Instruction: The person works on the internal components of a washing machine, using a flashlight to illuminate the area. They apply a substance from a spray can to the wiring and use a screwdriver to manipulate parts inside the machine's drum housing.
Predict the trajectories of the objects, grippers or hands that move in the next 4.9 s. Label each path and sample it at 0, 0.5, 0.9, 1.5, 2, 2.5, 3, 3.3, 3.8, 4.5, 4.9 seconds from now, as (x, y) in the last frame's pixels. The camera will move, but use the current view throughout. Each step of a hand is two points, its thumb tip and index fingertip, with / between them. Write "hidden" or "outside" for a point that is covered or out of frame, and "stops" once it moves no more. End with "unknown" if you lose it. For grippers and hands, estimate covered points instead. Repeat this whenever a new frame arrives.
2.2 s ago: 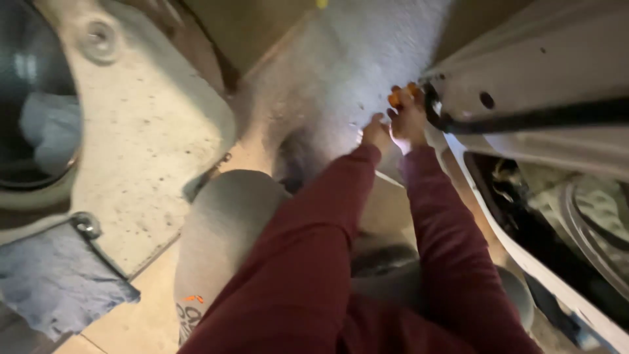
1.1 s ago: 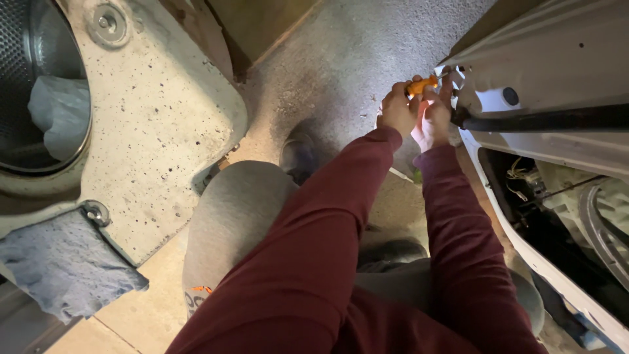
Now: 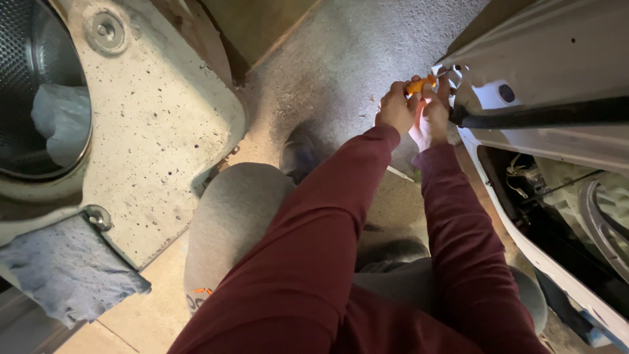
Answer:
orange-handled screwdriver: (423, 84) (423, 85) (424, 81) (427, 84) (432, 80) (429, 82) (434, 79) (428, 74) (429, 69) (432, 75) (426, 76)
left hand: (417, 92)/(408, 85) (420, 97)/(410, 80) (423, 91)/(414, 76) (419, 76)/(417, 92) (425, 77)/(420, 88) (422, 82)/(404, 84) (417, 79)/(422, 104) (422, 76)/(409, 88) (424, 76)/(412, 76) (417, 69)/(413, 85) (420, 81)/(408, 74)
right hand: (426, 82)/(436, 67) (429, 82)/(414, 76) (435, 74)/(424, 75) (431, 67)/(431, 72) (440, 76)/(429, 75) (436, 80)/(415, 75) (430, 69)/(429, 75) (436, 65)/(427, 70) (437, 69)/(421, 62) (430, 65)/(426, 70) (432, 69)/(424, 65)

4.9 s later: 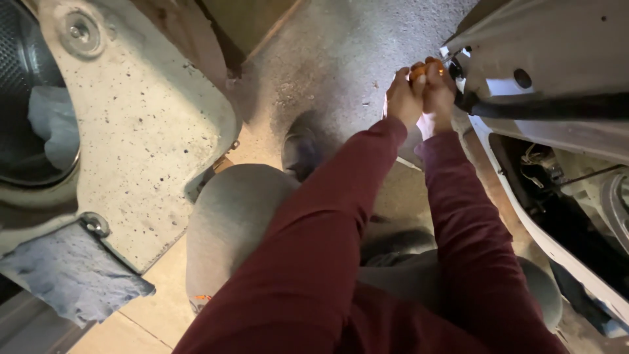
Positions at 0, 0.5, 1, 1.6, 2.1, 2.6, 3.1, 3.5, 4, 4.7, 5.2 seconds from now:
orange-handled screwdriver: (429, 70) (426, 71) (424, 76) (423, 69) (424, 66) (423, 73) (422, 75) (423, 77) (420, 69) (422, 78) (414, 77)
left hand: (422, 75)/(409, 69) (422, 79)/(415, 74) (415, 74)/(411, 77) (426, 76)/(414, 72) (423, 73)/(413, 66) (414, 68)/(417, 86) (411, 66)/(418, 83) (415, 78)/(399, 77) (418, 82)/(409, 66) (406, 68)/(409, 86) (401, 57)/(410, 89)
right hand: (434, 62)/(426, 59) (439, 64)/(423, 60) (424, 60)/(427, 70) (435, 65)/(428, 57) (437, 59)/(424, 58) (421, 65)/(420, 76) (429, 63)/(423, 74) (428, 61)/(426, 78) (433, 61)/(423, 60) (416, 63)/(412, 71) (422, 64)/(417, 71)

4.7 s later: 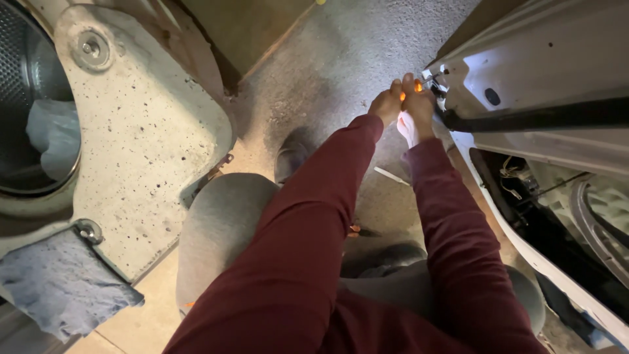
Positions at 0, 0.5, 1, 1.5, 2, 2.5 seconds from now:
left hand: (398, 80)/(401, 97) (393, 70)/(402, 100) (408, 95)/(398, 91) (396, 84)/(405, 100) (401, 83)/(391, 96) (401, 89)/(398, 96)
right hand: (407, 75)/(404, 83) (413, 76)/(409, 83) (412, 78)/(415, 73) (408, 75)/(412, 72) (406, 82)/(416, 72) (408, 81)/(418, 71)

